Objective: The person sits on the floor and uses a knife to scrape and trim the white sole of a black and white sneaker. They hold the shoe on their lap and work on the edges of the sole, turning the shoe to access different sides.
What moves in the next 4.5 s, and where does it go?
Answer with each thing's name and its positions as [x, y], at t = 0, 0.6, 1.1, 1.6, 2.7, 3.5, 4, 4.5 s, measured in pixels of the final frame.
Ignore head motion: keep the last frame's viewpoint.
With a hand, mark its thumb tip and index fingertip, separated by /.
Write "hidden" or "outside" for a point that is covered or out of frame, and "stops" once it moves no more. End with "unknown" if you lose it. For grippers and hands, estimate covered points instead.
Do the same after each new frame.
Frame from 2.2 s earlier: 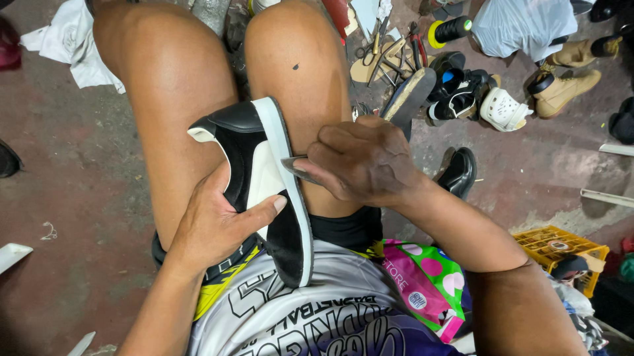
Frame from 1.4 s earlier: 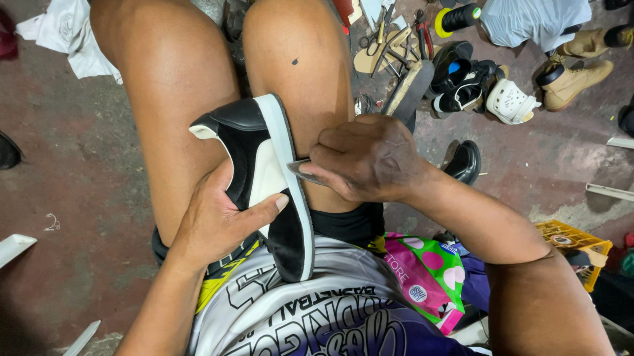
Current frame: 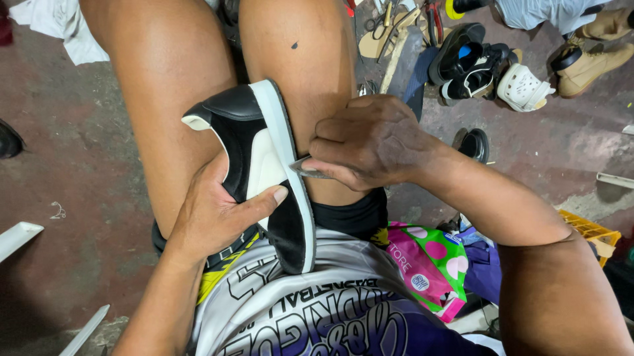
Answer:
black and white sneaker: [263, 168] [263, 169] [258, 165] [262, 162] [258, 163] [258, 157] stops
broad curved steel knife: [309, 169] [305, 170] [305, 172] [304, 171] [305, 178] [303, 179] [307, 177] [323, 194]
right hand: [308, 174]/[330, 156] [304, 172]/[331, 158] [305, 177]/[324, 157] [304, 173]/[324, 157] [305, 177]/[318, 160] [307, 180]/[320, 163] [308, 172]/[317, 157] [324, 185]/[337, 176]

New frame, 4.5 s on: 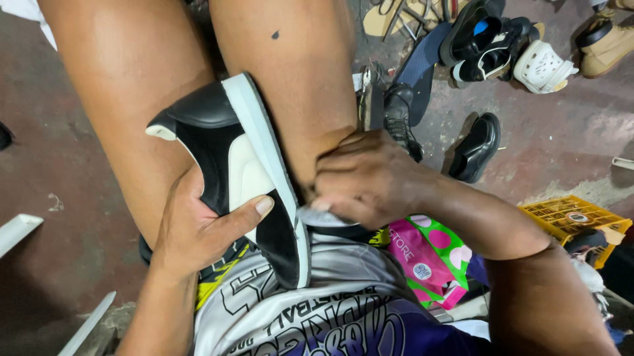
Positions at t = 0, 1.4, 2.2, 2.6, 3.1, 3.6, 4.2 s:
black and white sneaker: [245, 172] outside outside outside outside outside outside
broad curved steel knife: [321, 217] outside outside outside outside outside outside
left hand: [266, 204]/[258, 160] outside outside outside outside [197, 33]/[145, 33] [214, 36]/outside

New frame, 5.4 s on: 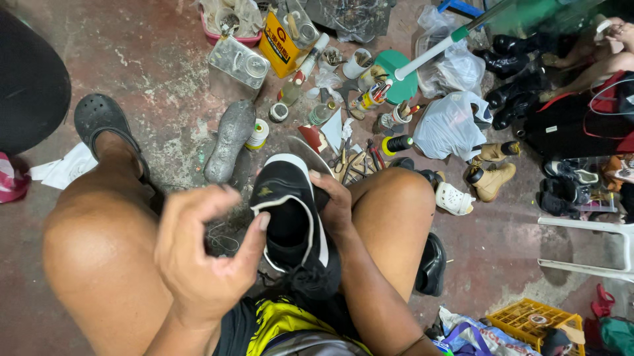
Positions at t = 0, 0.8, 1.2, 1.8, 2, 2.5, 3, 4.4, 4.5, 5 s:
black and white sneaker: [293, 223] [284, 245] [278, 242] [244, 244] [239, 253] [254, 275] [337, 319] [353, 312] stops
broad curved steel knife: [311, 163] [293, 175] [284, 173] [299, 191] [306, 200] [364, 217] [401, 316] [391, 294] [392, 295] [387, 279]
left hand: [260, 212]/[228, 193] [294, 235]/[258, 190] [285, 232]/[245, 180] [246, 214]/[226, 177] [224, 213]/[219, 179] [229, 226]/[235, 193] [354, 303]/[341, 253] [365, 282]/[360, 242] stops
right hand: [317, 176]/[303, 176] [309, 197]/[287, 200] [304, 195]/[285, 200] [322, 155]/[272, 175] [315, 166]/[283, 175] [378, 189]/[362, 180] [379, 275]/[380, 259] [373, 272]/[375, 241] [375, 272]/[378, 246] [372, 263]/[372, 235]

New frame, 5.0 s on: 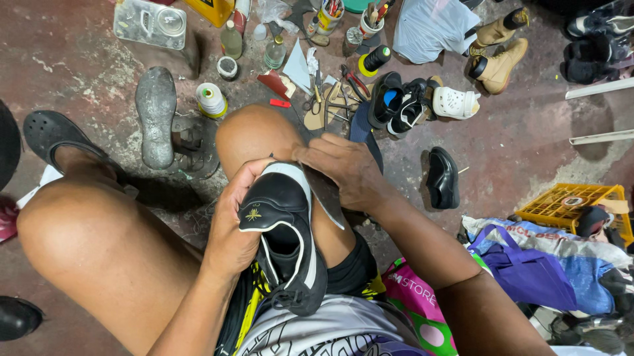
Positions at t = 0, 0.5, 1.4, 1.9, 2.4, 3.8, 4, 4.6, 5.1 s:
black and white sneaker: [284, 235] [284, 234] [283, 233] [284, 232] [287, 236] [279, 218] [267, 224] [259, 223] [257, 207]
broad curved steel knife: [326, 194] [335, 209] [328, 200] [327, 204] [328, 170] [370, 164] [369, 167] [361, 196] [341, 199]
left hand: [286, 202]/[283, 166] [283, 201]/[280, 164] [284, 202]/[280, 164] [285, 198]/[282, 163] [291, 207]/[288, 169] [304, 256]/[277, 234] [331, 265]/[296, 241] [329, 224]/[299, 234] [319, 210]/[286, 207]
right hand: [308, 181]/[295, 152] [314, 194]/[303, 164] [307, 189]/[295, 157] [306, 187]/[295, 157] [306, 163]/[299, 153] [328, 178]/[324, 175] [327, 174]/[322, 174] [329, 182]/[325, 173] [320, 187]/[310, 158]

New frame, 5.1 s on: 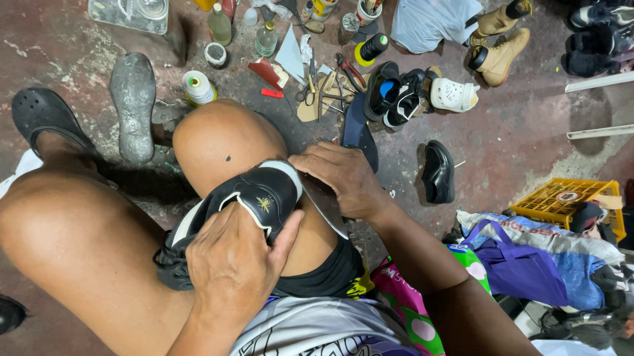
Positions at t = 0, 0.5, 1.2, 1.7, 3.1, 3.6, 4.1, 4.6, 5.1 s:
black and white sneaker: [232, 214] [228, 195] [231, 194] [230, 198] [232, 208] [235, 213] [234, 214] [235, 222] [237, 220]
broad curved steel knife: [324, 203] [317, 192] [309, 176] [313, 183] [318, 194] [323, 197] [312, 185] [323, 199] [311, 188]
left hand: [299, 215]/[263, 214] [289, 204]/[266, 199] [291, 203]/[267, 204] [289, 208]/[262, 214] [289, 226]/[264, 230] [289, 238]/[264, 244] [292, 235]/[264, 245] [291, 245]/[264, 247] [290, 235]/[279, 232]
right hand: [302, 189]/[292, 159] [294, 176]/[284, 148] [291, 166]/[282, 139] [290, 170]/[281, 144] [298, 184]/[284, 158] [306, 186]/[286, 162] [300, 183]/[283, 159] [307, 191]/[285, 166] [299, 188]/[286, 164]

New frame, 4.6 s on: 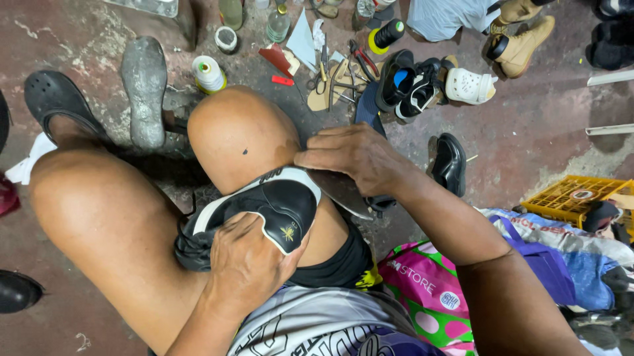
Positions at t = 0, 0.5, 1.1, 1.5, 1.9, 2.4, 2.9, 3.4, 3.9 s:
black and white sneaker: [249, 212] [251, 209] [255, 219] [263, 232] [263, 245] [261, 264] [267, 267] [263, 248] [261, 264]
broad curved steel knife: [340, 191] [327, 179] [328, 153] [370, 174] [387, 182] [352, 201] [350, 191] [356, 180] [361, 213]
left hand: [306, 237]/[278, 238] [305, 227]/[294, 223] [307, 253]/[281, 258] [314, 270]/[305, 275] [315, 280]/[309, 285] outside/[306, 315] [264, 236]/[267, 225] [253, 297]/[256, 299] [320, 288]/[308, 295]
right hand: [323, 181]/[300, 155] [314, 178]/[302, 152] [304, 159]/[301, 155] [324, 190]/[324, 192] [342, 188]/[342, 192] [317, 221]/[310, 208] [314, 205]/[308, 199] [317, 189]/[311, 195] [321, 218]/[316, 218]

